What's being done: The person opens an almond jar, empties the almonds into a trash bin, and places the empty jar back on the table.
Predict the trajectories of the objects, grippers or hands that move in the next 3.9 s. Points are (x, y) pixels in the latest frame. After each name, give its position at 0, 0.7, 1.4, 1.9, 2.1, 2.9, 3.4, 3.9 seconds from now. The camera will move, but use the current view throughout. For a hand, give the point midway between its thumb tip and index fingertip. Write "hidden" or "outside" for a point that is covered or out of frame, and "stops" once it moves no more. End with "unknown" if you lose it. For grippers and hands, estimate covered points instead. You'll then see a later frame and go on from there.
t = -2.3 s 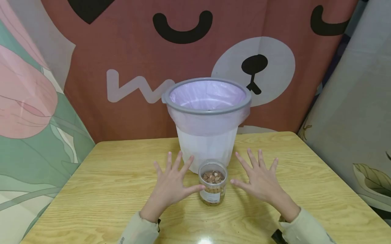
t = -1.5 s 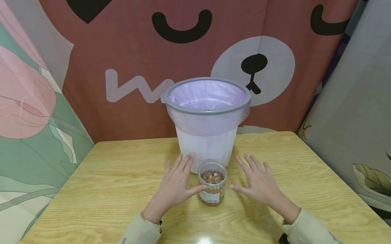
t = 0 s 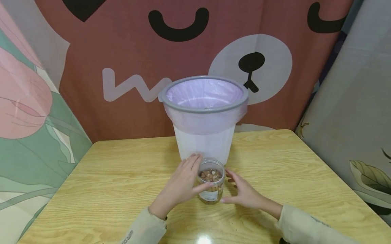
right hand: (225, 183) (220, 187) (215, 184) (213, 185) (212, 184) (212, 183) (213, 182) (215, 187)

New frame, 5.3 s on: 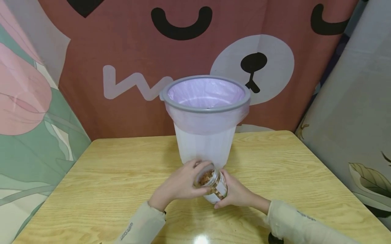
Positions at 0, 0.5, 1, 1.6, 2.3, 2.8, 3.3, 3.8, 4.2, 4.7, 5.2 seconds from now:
left hand: (214, 176) (222, 173) (224, 174) (222, 170) (217, 171) stops

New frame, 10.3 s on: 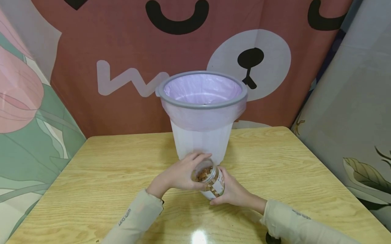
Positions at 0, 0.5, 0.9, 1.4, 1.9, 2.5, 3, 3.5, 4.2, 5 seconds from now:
clear round jar lid: (203, 170) (204, 169) (204, 169) (204, 170) (204, 169) (204, 167) (203, 165) (201, 165) (197, 166) (191, 167)
left hand: (211, 171) (214, 171) (212, 168) (213, 171) (213, 170) (211, 165) (209, 163) (208, 163) (207, 163) (203, 167)

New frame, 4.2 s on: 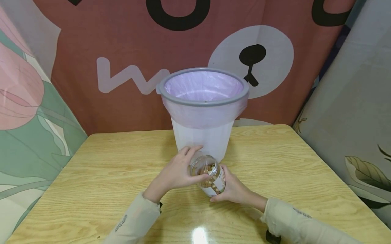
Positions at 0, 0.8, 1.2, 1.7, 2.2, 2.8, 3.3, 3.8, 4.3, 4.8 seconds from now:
clear round jar lid: (198, 164) (192, 165) (188, 167) (184, 171) (181, 175) (180, 179) (180, 182) (180, 185) (181, 187) (182, 189)
left hand: (208, 161) (203, 165) (198, 165) (192, 170) (188, 175) (183, 183) (181, 189) (177, 194) stops

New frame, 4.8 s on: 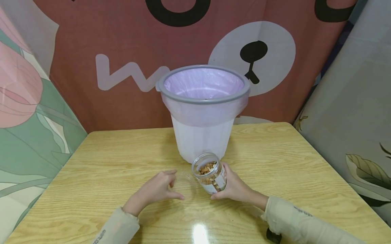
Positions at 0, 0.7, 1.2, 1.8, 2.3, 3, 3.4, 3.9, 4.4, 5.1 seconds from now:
left hand: (178, 194) (179, 196) (178, 196) (176, 197) (176, 199) (177, 201) (181, 193) (181, 180) (177, 165) (168, 136)

